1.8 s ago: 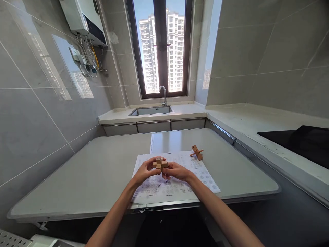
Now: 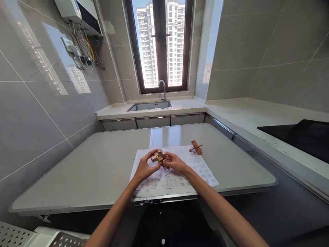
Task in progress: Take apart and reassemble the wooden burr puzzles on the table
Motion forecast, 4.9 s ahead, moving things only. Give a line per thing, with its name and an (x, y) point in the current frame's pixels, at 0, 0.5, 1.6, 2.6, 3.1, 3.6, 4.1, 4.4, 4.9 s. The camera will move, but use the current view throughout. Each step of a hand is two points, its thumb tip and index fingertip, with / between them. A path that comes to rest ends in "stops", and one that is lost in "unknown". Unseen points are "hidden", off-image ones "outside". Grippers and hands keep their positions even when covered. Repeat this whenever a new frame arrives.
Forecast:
small light wooden burr puzzle: (158, 157) (155, 160) (155, 158) (141, 157) (141, 160) (144, 159) (153, 165) (151, 164) (139, 155)
left hand: (161, 164)/(160, 150) (159, 168)/(160, 161) (155, 165)/(155, 165) (146, 159)/(142, 165) (143, 162)/(137, 166) (151, 162)/(146, 154) (158, 171)/(156, 157) (157, 169)/(153, 157) (146, 157)/(139, 150)
right hand: (161, 164)/(162, 160) (160, 161)/(160, 161) (160, 159)/(160, 159) (160, 160)/(163, 161) (165, 159)/(167, 159) (162, 162)/(165, 162) (160, 169)/(159, 169) stops

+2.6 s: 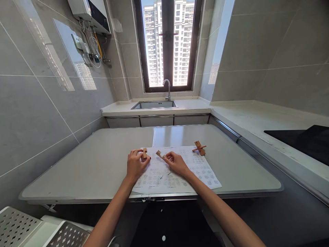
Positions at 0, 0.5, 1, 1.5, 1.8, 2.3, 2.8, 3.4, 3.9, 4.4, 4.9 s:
small light wooden burr puzzle: (144, 154) (144, 157) (147, 157) (156, 162) (154, 162) (142, 153) stops
left hand: (149, 156)/(145, 162) (146, 159)/(140, 163) (154, 160)/(149, 151) (161, 169)/(159, 155) (160, 167)/(156, 155) (149, 155)/(142, 148) (150, 168)/(146, 172) (151, 177)/(146, 183) (148, 178)/(142, 181) stops
right hand: (163, 158)/(165, 159) (168, 157)/(170, 158) (165, 161)/(167, 160) (163, 168)/(162, 167) (164, 166)/(162, 166) (164, 164)/(162, 166) (165, 164)/(163, 165) (176, 175)/(175, 176) (180, 173)/(180, 176) stops

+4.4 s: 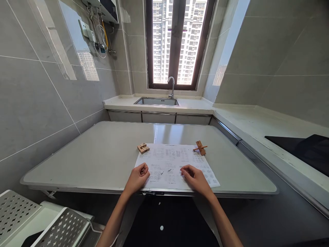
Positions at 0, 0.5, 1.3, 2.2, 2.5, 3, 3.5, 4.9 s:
right hand: (182, 170)/(181, 172) (182, 170)/(181, 172) (182, 169)/(181, 171) (183, 169)/(181, 172) (183, 169)/(181, 171) (183, 169)/(181, 171) (192, 158)/(190, 156) (197, 153)/(195, 146)

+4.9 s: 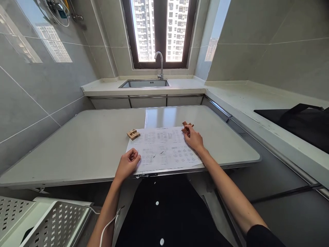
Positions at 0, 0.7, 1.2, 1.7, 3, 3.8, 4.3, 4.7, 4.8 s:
brown three-slat wooden cross puzzle: (188, 127) (187, 129) (187, 128) (185, 128) (155, 150) (154, 153) (152, 155) (151, 151) (150, 148)
left hand: (141, 156)/(135, 159) (141, 156)/(135, 160) (141, 156)/(135, 160) (140, 155)/(133, 160) (159, 154)/(159, 142) (160, 167)/(157, 143) (159, 172)/(156, 144) (158, 163)/(152, 141) (159, 161)/(152, 141)
right hand: (187, 134)/(185, 128) (186, 134)/(183, 129) (186, 135)/(184, 131) (185, 131)/(185, 129) (164, 150)/(162, 149) (162, 153)/(161, 152) (162, 156)/(160, 155) (160, 149)/(159, 148) (161, 146)/(156, 147)

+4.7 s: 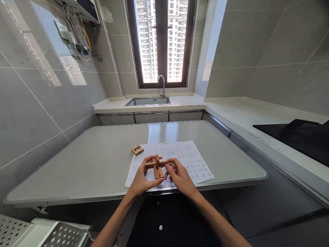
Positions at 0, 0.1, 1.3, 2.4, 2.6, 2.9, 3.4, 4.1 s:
brown three-slat wooden cross puzzle: (157, 167) (156, 164) (157, 170) (158, 170) (161, 168) (170, 166) (172, 166) (169, 162)
left hand: (164, 179)/(158, 157) (164, 178)/(158, 157) (164, 177)/(161, 164) (160, 164)/(159, 177) (163, 167)/(160, 181) (164, 166)/(156, 177) (170, 164)/(166, 162) (172, 166)/(176, 157)
right hand: (165, 165)/(164, 164) (166, 162)/(161, 163) (163, 167)/(160, 166) (166, 164)/(159, 161) (170, 157)/(166, 155) (185, 153)/(183, 155) (182, 164)/(180, 159) (183, 162)/(181, 159)

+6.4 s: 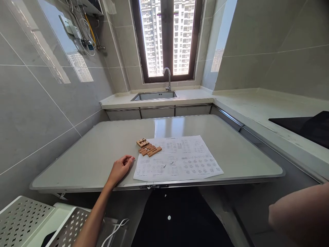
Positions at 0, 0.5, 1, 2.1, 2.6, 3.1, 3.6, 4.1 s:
left hand: (135, 158)/(134, 160) (134, 159)/(134, 160) (134, 158)/(134, 160) (145, 154)/(142, 147) (145, 154)/(143, 148) stops

